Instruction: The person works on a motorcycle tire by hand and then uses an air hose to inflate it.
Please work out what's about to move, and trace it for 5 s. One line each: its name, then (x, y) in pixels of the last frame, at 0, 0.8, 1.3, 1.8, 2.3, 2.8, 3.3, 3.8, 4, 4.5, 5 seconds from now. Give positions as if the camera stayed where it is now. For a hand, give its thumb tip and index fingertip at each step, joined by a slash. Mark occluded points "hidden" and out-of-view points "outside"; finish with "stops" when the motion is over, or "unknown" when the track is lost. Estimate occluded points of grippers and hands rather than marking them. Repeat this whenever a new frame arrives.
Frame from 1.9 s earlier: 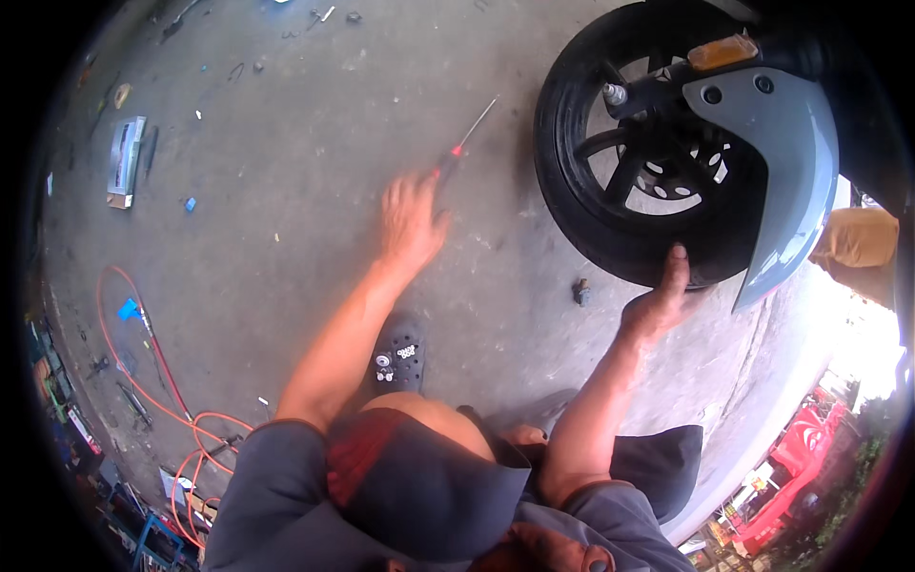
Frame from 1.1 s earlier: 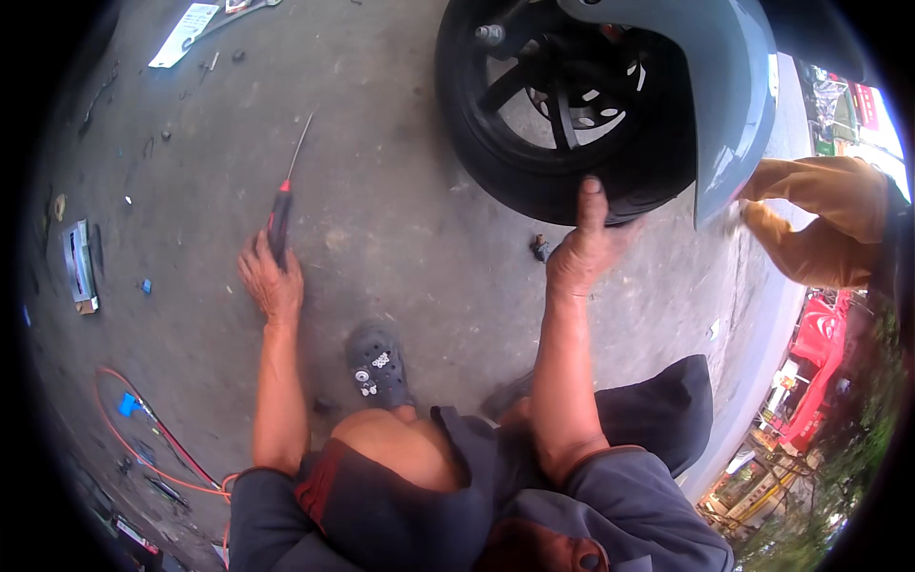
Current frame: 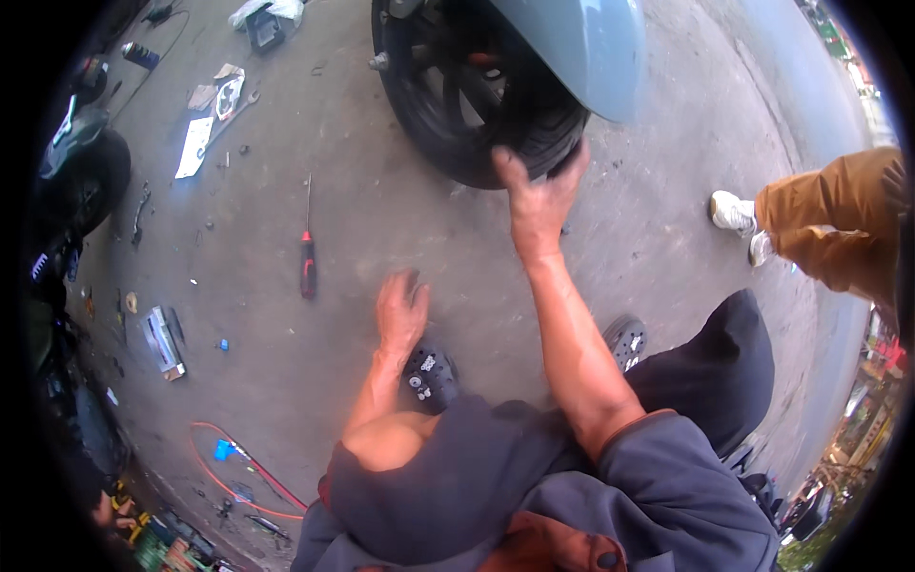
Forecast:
black motorcycle front wheel: (475, 89) (474, 105) (475, 108) (477, 108) (480, 108) (480, 110) (480, 114) (495, 129) (515, 128) (498, 130) (499, 134)
left hand: (425, 284)/(417, 271) (421, 236)/(414, 219) (435, 247)/(427, 230) (428, 251)/(420, 234) (428, 252)/(418, 236) (430, 254)/(421, 238) (428, 259)/(419, 242) (404, 225)/(392, 201) (431, 192)/(411, 145) (475, 174)/(443, 119) (483, 176)/(449, 118)
right hand: (493, 146)/(569, 122) (461, 168)/(528, 140) (462, 178)/(518, 150) (466, 167)/(535, 143) (475, 157)/(557, 127) (476, 158)/(550, 130) (466, 161)/(545, 133) (471, 165)/(542, 140) (541, 156)/(552, 135) (563, 133)/(554, 125) (562, 136)/(552, 134)

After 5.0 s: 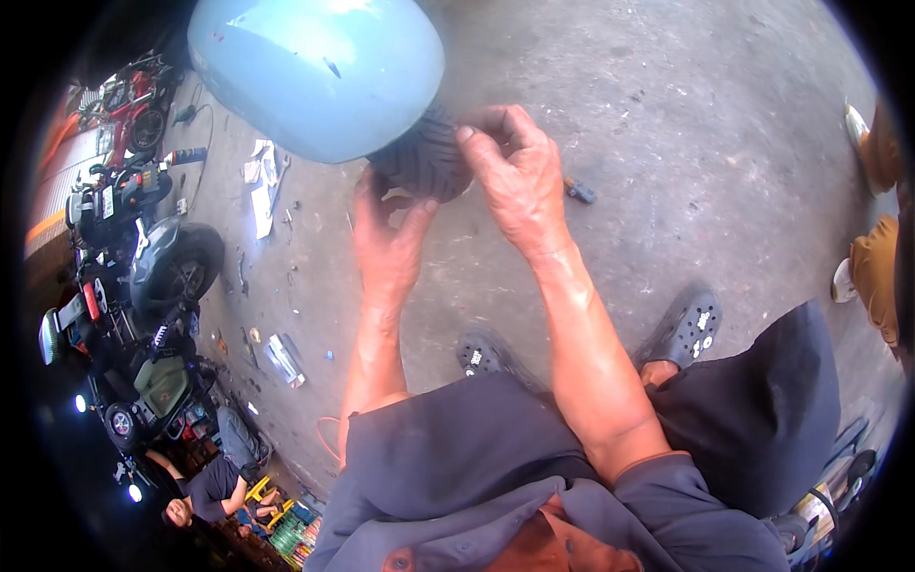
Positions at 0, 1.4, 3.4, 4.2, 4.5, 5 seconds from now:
black motorcycle front wheel: (417, 154) (423, 150) (419, 146) (420, 141) (414, 125) (390, 110)
left hand: (433, 195)/(384, 153) (435, 196)/(390, 155) (405, 204)/(395, 168) (431, 207)/(410, 171) (444, 215)/(422, 183) (487, 274)/(481, 258)
right hand: (469, 129)/(471, 126) (588, 141)/(595, 126) (425, 200)/(478, 133) (442, 199)/(487, 142) (447, 195)/(500, 136) (449, 175)/(500, 112)

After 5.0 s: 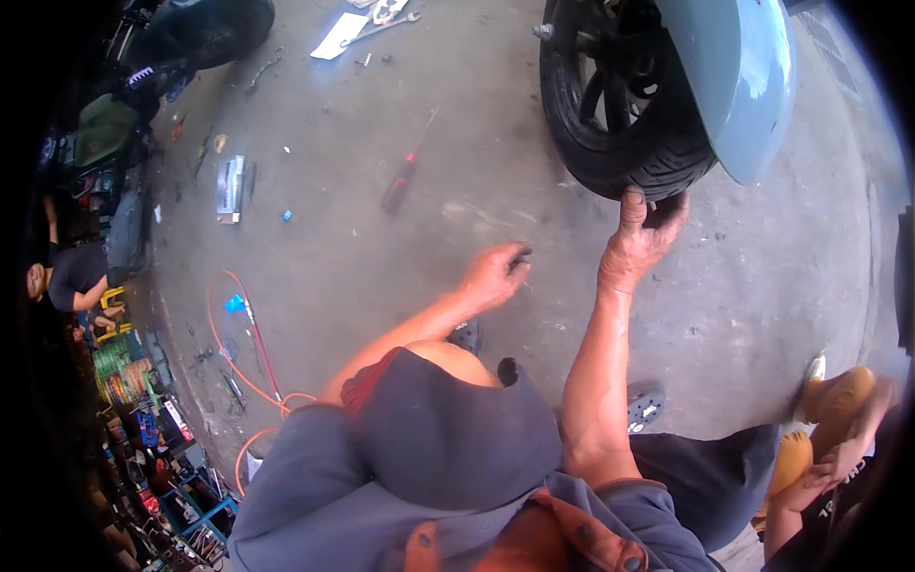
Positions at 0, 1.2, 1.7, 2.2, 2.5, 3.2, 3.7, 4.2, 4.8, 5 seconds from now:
black motorcycle front wheel: (625, 93) (619, 117) (618, 124) (621, 125) (622, 129) (624, 131) (625, 127) (624, 131) stops
left hand: (528, 260)/(530, 243) (554, 185)/(570, 151) (529, 216)/(538, 189) (533, 222)/(539, 200) (533, 222)/(539, 199) (525, 238)/(530, 219) (501, 287)/(500, 282) (498, 284)/(497, 277) (504, 251)/(504, 234) (543, 212)/(549, 173)
right hand: (631, 182)/(678, 176) (653, 195)/(650, 176) (663, 187)/(660, 171) (671, 186)/(660, 167) (686, 182)/(670, 161) (686, 189)/(669, 161) (693, 187)/(675, 159) (704, 186)/(685, 155) (687, 169)/(665, 154) (697, 170)/(673, 150)

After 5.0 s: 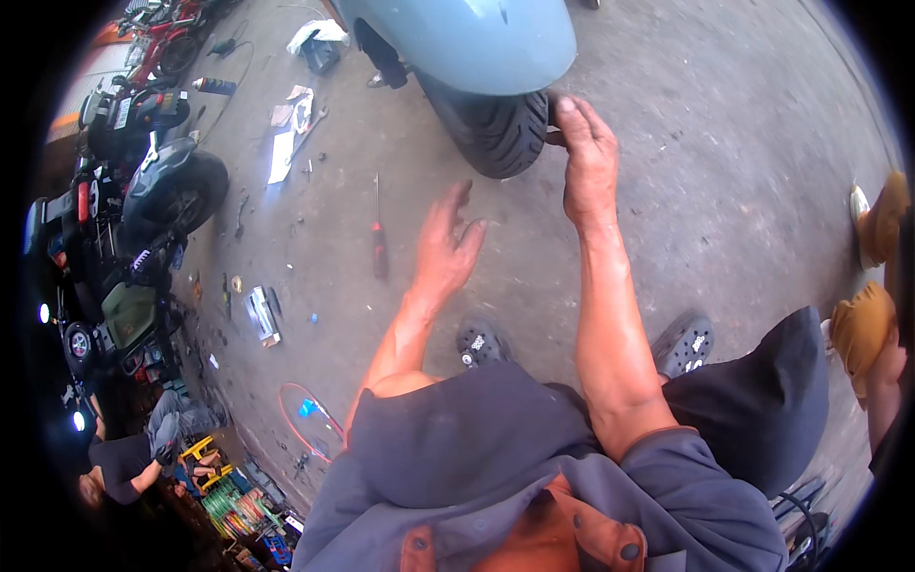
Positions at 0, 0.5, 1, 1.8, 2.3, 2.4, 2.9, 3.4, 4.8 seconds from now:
black motorcycle front wheel: (486, 120) (490, 116) (490, 114) (486, 108) (482, 110) (487, 108) (476, 103) (484, 104) (494, 110)
left hand: (482, 218)/(469, 183) (480, 180)/(475, 137) (478, 180)/(472, 139) (501, 246)/(501, 223) (501, 288)/(500, 271) (500, 285)/(500, 269) (487, 276)/(485, 256) (493, 293)/(489, 273) (489, 297)/(491, 295)
right hand: (565, 98)/(546, 94) (565, 99)/(540, 95) (575, 101)/(548, 87) (569, 120)/(554, 118) (555, 145)/(553, 126) (549, 140)/(551, 119) (544, 143)/(548, 120) (554, 108)/(547, 90) (558, 101)/(540, 92)

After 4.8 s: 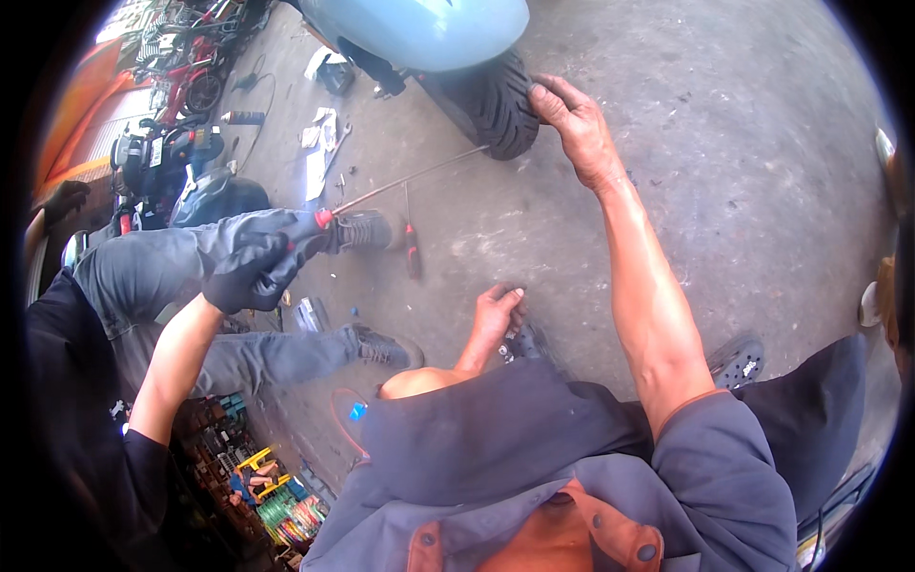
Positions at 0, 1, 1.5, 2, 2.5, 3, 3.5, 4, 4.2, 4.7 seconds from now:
black motorcycle front wheel: (479, 100) (479, 99) (479, 97) (476, 102) (475, 102) (479, 99) (478, 98) (471, 102) (475, 99) (476, 121)
right hand: (533, 78)/(524, 75) (515, 44)/(512, 47) (536, 81)/(530, 78) (511, 43)/(507, 41) (517, 52)/(513, 47) (518, 47)/(514, 48) (531, 68)/(523, 70) (526, 38)/(512, 39) (544, 92)/(533, 81) (537, 117)/(529, 96)

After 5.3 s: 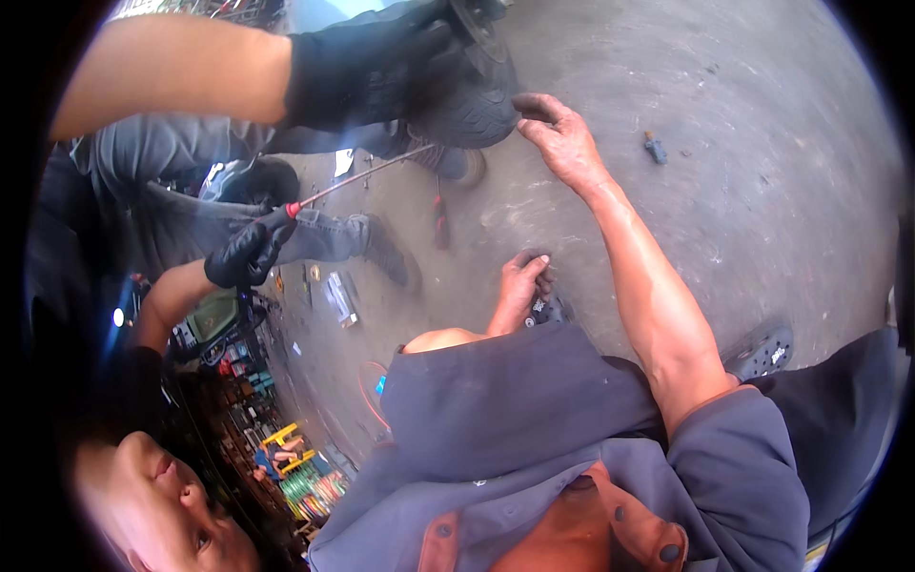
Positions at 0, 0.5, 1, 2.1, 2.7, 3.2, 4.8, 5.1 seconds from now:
black motorcycle front wheel: (472, 103) (463, 105) (445, 110) (414, 98) stops
left hand: (548, 253)/(550, 251) (541, 243)/(545, 239) (519, 214)/(520, 205) (501, 184)/(456, 145) (492, 188)/(464, 163) (498, 191)/(473, 169) (517, 212)/(501, 194) (517, 212)/(501, 194)
right hand: (528, 119)/(523, 95) (500, 123)/(495, 91) (494, 116)/(480, 81) (484, 126)/(469, 98) (489, 128)/(477, 98) (490, 132)/(480, 104) (512, 121)/(506, 98) (515, 124)/(509, 99)

